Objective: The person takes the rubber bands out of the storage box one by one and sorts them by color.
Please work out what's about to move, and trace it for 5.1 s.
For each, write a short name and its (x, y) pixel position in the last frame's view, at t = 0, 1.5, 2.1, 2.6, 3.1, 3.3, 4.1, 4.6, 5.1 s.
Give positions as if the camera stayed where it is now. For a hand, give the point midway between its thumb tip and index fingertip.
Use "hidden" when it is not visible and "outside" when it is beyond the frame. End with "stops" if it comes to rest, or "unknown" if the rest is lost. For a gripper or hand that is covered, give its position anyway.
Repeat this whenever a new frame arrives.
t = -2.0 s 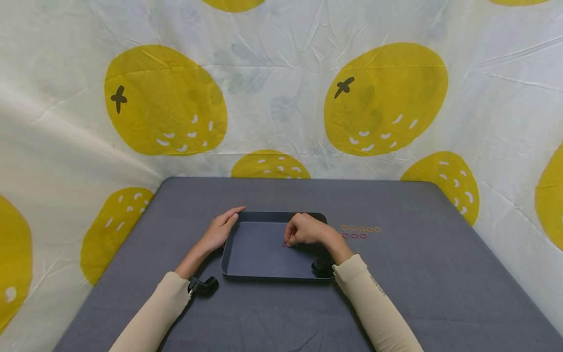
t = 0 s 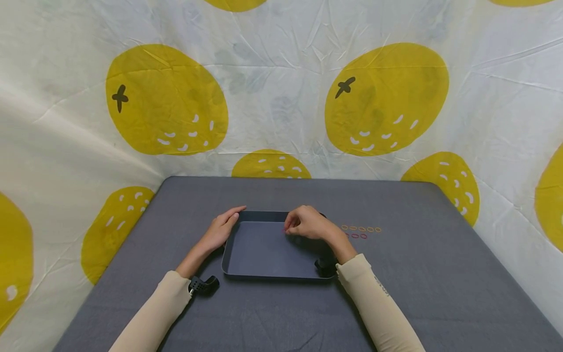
red rubber band: (287, 231) (317, 216) (345, 226) (363, 230) (372, 234) stops
right hand: (291, 234) (325, 219) (355, 225) (373, 231) (381, 236) (381, 237) (381, 237) (381, 233) (378, 231)

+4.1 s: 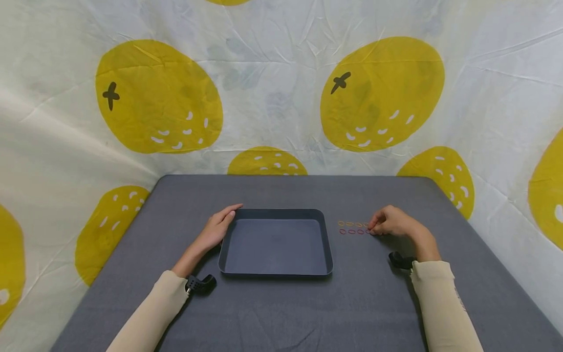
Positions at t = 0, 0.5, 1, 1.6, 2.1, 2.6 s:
right hand: (378, 233) (377, 229) (374, 227) (371, 227) stops

